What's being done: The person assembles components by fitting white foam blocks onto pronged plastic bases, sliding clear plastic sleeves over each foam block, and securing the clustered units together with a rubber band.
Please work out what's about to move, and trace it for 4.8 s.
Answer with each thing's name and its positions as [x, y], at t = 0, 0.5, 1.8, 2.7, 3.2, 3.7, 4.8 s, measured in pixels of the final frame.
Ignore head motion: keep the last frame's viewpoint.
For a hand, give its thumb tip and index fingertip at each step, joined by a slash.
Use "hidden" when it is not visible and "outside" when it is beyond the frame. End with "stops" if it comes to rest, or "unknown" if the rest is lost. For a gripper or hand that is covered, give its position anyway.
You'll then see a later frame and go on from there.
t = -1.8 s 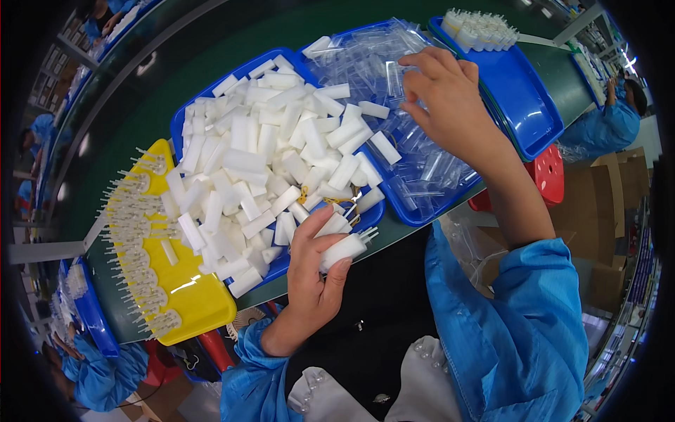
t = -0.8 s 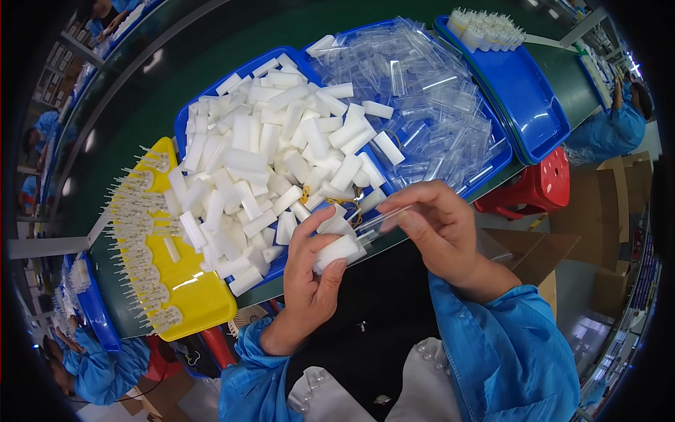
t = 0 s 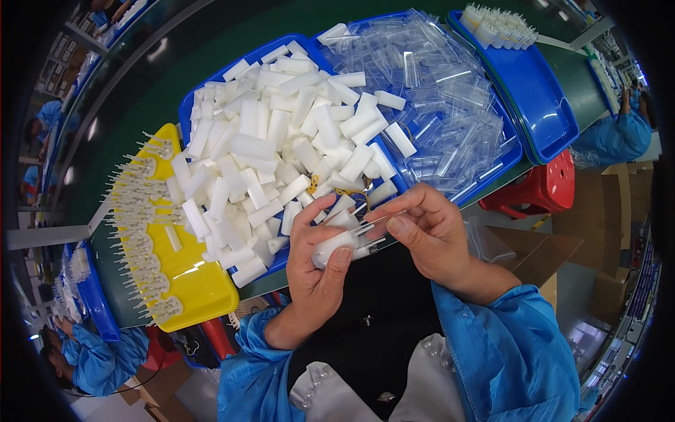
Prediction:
pronged base with white foam blocks: [341, 241] [346, 247] [355, 252] [357, 254] [364, 255] [353, 245] [335, 236]
clear plastic sleeve: [373, 226] [367, 238] [383, 243] [365, 272] hidden hidden hidden
left hand: [349, 245]/[344, 231] [352, 250]/[351, 239] [365, 264]/[359, 241] [385, 319]/[329, 229] [373, 267]/[367, 242] [365, 263]/[344, 245] [349, 251]/[338, 233]
right hand: [393, 225]/[387, 211] [396, 230]/[390, 215] [398, 248]/[394, 220] [373, 287]/[376, 264] [373, 257]/[374, 237] [433, 122]/[429, 102] [391, 221]/[381, 204]

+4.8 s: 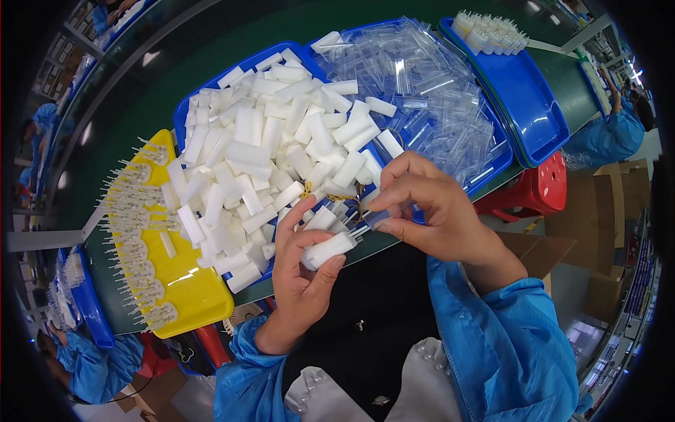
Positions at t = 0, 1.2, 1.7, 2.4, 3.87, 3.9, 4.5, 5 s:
pronged base with white foam blocks: [328, 242] [333, 246] [332, 249] [342, 253] [349, 278] [351, 274] [353, 256] [346, 253]
clear plastic sleeve: [380, 216] [372, 228] [371, 232] [367, 245] [363, 291] [366, 287] hidden hidden
left hand: [342, 256]/[331, 239] [345, 262]/[336, 243] [344, 259]/[338, 243] [358, 267]/[342, 249] [320, 315]/[305, 217] [319, 296]/[320, 219] [364, 275]/[356, 244] [357, 264]/[349, 247]
right hand: [383, 227]/[373, 210] [376, 235]/[366, 206] [374, 242]/[371, 214] [380, 252]/[382, 221] [379, 295]/[370, 271] [380, 294]/[370, 269] [370, 261]/[373, 244] [403, 254]/[396, 233]

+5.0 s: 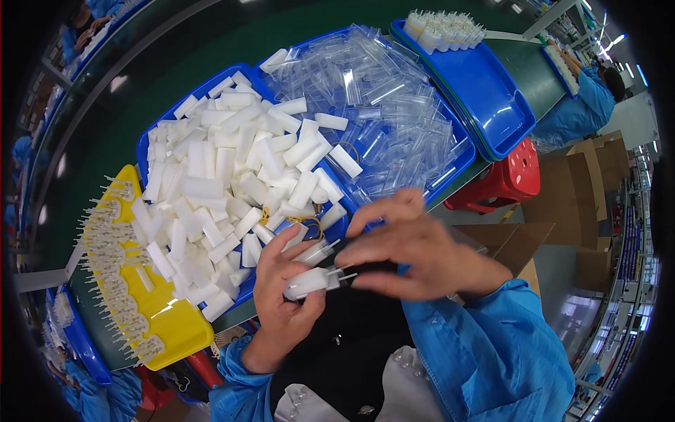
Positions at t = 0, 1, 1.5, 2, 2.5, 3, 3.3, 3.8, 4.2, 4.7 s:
pronged base with white foam blocks: [311, 272] [296, 263] [296, 263] [297, 266] [297, 271] [299, 264] [301, 263] [304, 265] [302, 264] [299, 274]
clear plastic sleeve: hidden [360, 146] [340, 241] [335, 243] [332, 254] [319, 253] [320, 255] [322, 259] [310, 266] [315, 282]
left hand: [324, 281]/[312, 266] [311, 277]/[298, 260] [311, 276]/[298, 256] [316, 280]/[302, 259] [306, 278]/[302, 262] [313, 273]/[303, 257] [315, 274]/[305, 256] [320, 277]/[307, 257] [319, 277]/[304, 257] [361, 337]/[239, 258]
right hand: [365, 268]/[353, 250] [369, 164]/[363, 146] [353, 252]/[345, 250] [335, 250]/[320, 212] [335, 259]/[321, 232] [333, 254]/[317, 219] [338, 255]/[331, 233] [343, 256]/[336, 234] [342, 262]/[335, 240] [338, 284]/[331, 261]

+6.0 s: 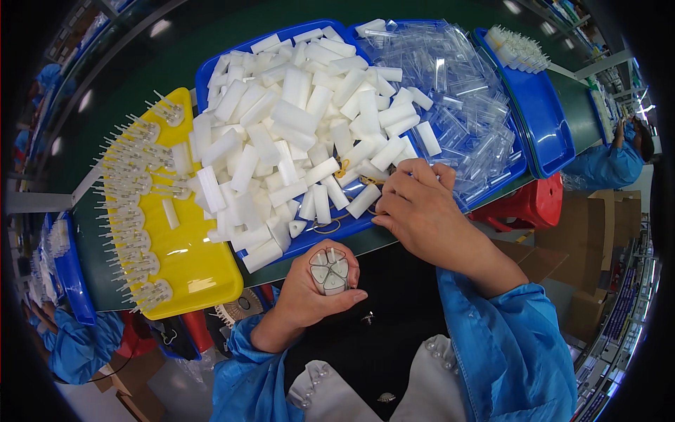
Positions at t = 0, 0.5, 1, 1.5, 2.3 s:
pronged base with white foam blocks: [330, 271] [327, 245] [357, 261] [349, 246] [401, 238]
yellow rubber band: [373, 213] [361, 217] [396, 211] [389, 272] [400, 237]
left hand: [364, 299]/[354, 266] [367, 265]/[352, 230] [387, 290]/[354, 180] [393, 268]/[313, 158] [395, 252]/[381, 197]
right hand: [384, 224]/[385, 212] [381, 230]/[386, 220] [509, 176]/[431, 156] [473, 292]/[449, 290] [414, 256]/[422, 215]

